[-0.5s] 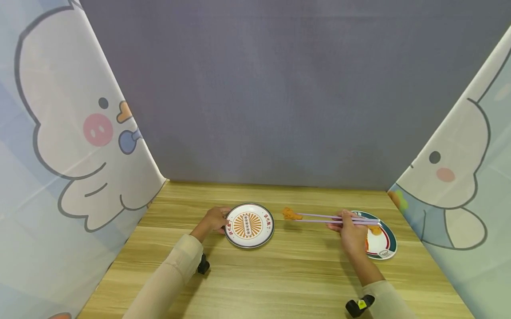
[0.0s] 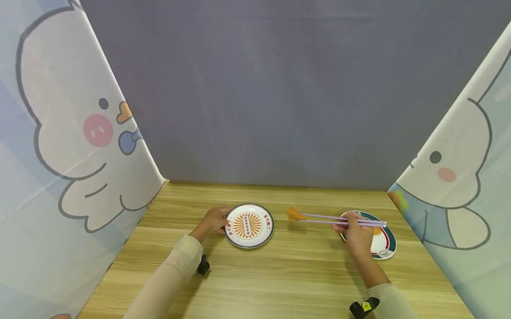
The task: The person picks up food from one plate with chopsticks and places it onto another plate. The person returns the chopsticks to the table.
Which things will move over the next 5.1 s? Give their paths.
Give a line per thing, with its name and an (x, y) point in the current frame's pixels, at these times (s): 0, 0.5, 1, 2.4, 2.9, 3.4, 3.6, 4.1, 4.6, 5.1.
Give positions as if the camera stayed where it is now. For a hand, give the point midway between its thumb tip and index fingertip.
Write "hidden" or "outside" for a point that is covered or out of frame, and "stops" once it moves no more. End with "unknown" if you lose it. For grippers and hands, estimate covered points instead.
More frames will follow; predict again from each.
orange fried shrimp piece: (295, 214) (302, 215) (306, 216) (324, 221) (329, 222) (335, 222) (339, 222) (351, 224) (364, 227) (375, 234)
pair of lavender chopsticks: (342, 221) (350, 223) (354, 225) (375, 234) (382, 237) (389, 239) (393, 240) (408, 246) (424, 254) (433, 261)
right hand: (350, 217) (358, 218) (365, 220) (388, 230) (395, 232) (402, 235) (406, 236) (423, 242) (438, 251) (449, 257)

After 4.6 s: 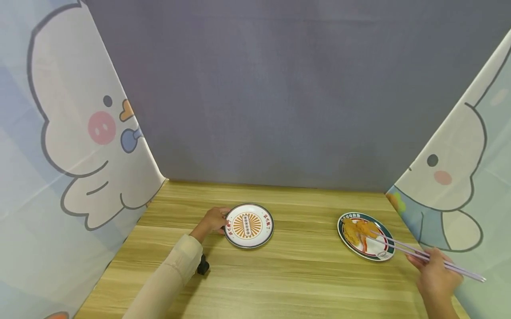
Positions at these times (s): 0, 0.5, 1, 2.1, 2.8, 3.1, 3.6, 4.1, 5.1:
orange fried shrimp piece: (365, 229) (375, 236) stops
pair of lavender chopsticks: (423, 256) (432, 263) (436, 269) (437, 257) (393, 237) (367, 240) (343, 243) (335, 250) (324, 264)
right hand: (437, 253) (449, 259) (454, 268) (449, 254) (400, 232) (367, 236) (339, 244) (331, 253) (322, 274)

